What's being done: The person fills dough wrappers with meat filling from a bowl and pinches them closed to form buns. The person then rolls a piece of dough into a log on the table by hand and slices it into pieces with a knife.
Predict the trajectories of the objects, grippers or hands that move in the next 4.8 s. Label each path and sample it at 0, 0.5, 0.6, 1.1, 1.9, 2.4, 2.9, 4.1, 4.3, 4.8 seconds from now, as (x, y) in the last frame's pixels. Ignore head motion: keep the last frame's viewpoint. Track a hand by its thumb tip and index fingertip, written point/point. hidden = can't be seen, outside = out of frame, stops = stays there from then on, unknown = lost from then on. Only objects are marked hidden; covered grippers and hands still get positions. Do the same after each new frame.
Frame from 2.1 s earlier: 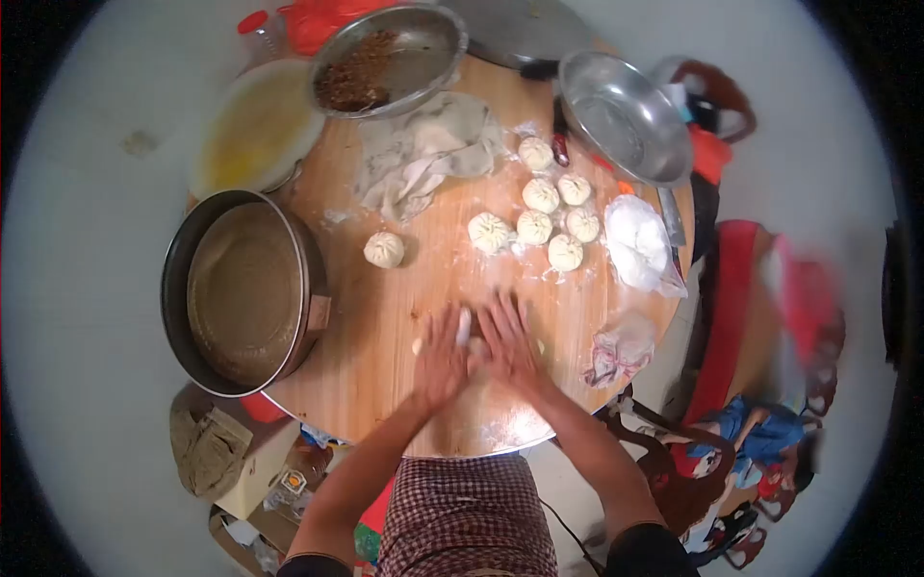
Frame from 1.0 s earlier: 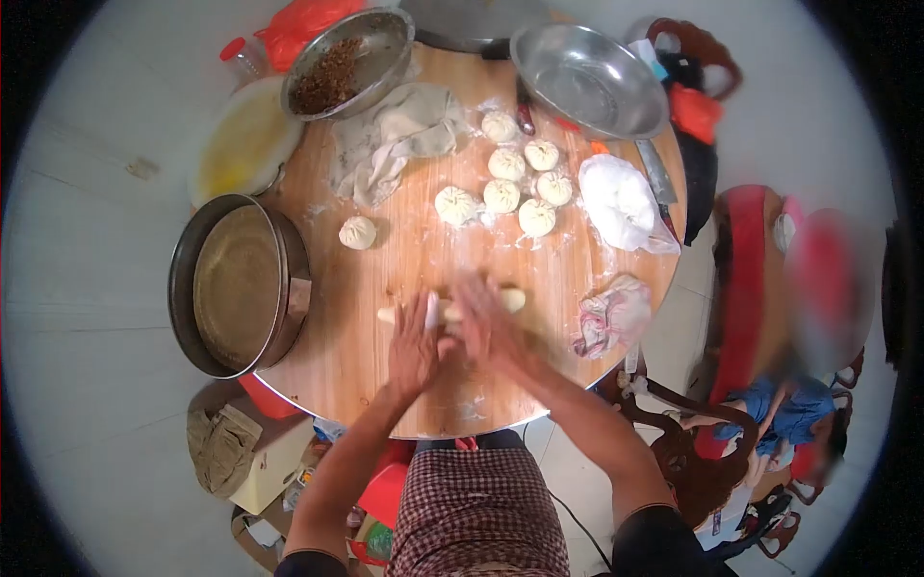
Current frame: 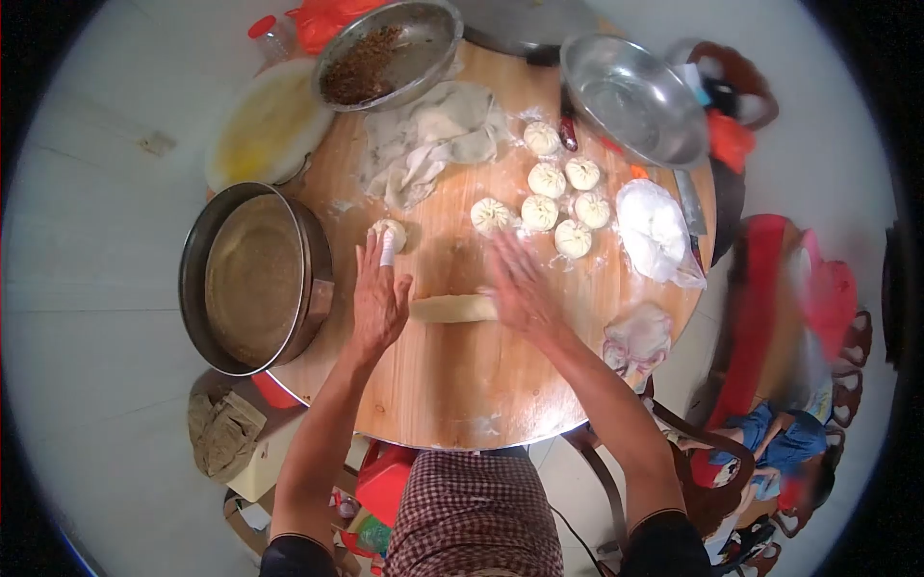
dough log: (462, 307) (482, 309) (485, 317) (488, 330) (496, 338) (496, 339) (491, 334) (493, 347) (491, 355) (496, 350)
steel kitchen knife: (692, 206) (692, 206) (692, 206) (692, 206) (692, 206) (692, 206) (692, 206) (705, 203) (734, 225) (553, 358)
left hand: (417, 278)/(392, 235) (405, 300)/(405, 277) (393, 301)/(395, 276) (476, 351)/(474, 307) (504, 358)/(487, 304) (496, 342)/(485, 297) (495, 345)/(486, 297) (515, 359)/(501, 307) (510, 385)/(500, 333) (513, 377)/(511, 334)
right hand: (484, 294)/(494, 245) (457, 313)/(466, 267) (464, 325)/(467, 281) (491, 354)/(496, 308) (568, 329)/(585, 302) (509, 329)/(518, 288) (483, 341)/(503, 290) (699, 237)/(710, 223) (724, 259)/(732, 258) (554, 413)/(560, 396)

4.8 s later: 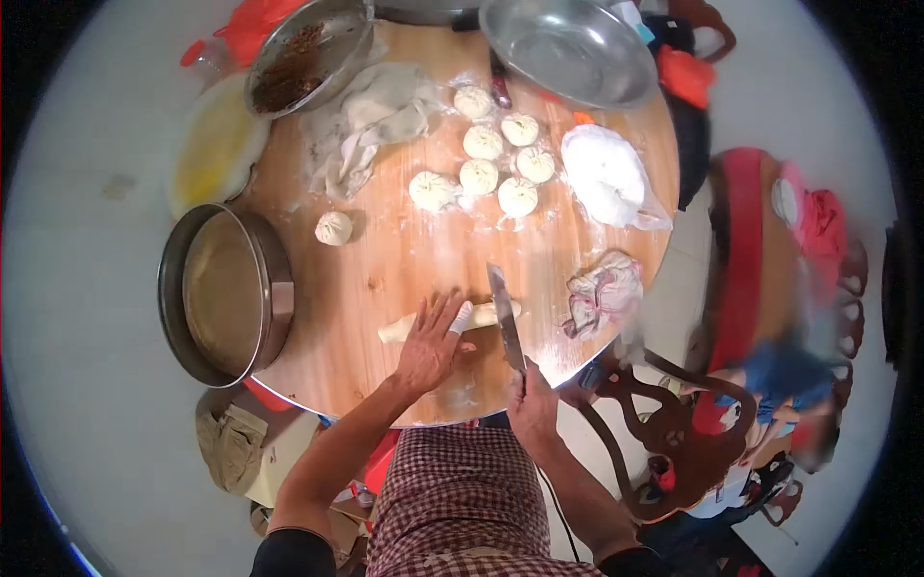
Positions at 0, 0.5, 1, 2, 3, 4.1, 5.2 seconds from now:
dough log: (450, 322) (451, 320) (439, 347) (437, 344) (420, 317) (413, 346) (414, 348)
steel kitchen knife: (507, 322) (494, 313) (517, 284) (469, 339) (438, 320) (451, 307) (422, 352)
left hand: (473, 346)/(463, 303) (477, 348)/(468, 306) (453, 383)/(458, 349) (447, 363)/(442, 333) (417, 333)/(415, 310) (413, 369)/(409, 345) (408, 367)/(394, 343)
right hand: (519, 377)/(524, 359) (497, 368)/(504, 348) (521, 342)/(528, 331) (478, 393)/(484, 378) (461, 370)/(465, 363) (473, 359)/(480, 354) (453, 396)/(459, 387)

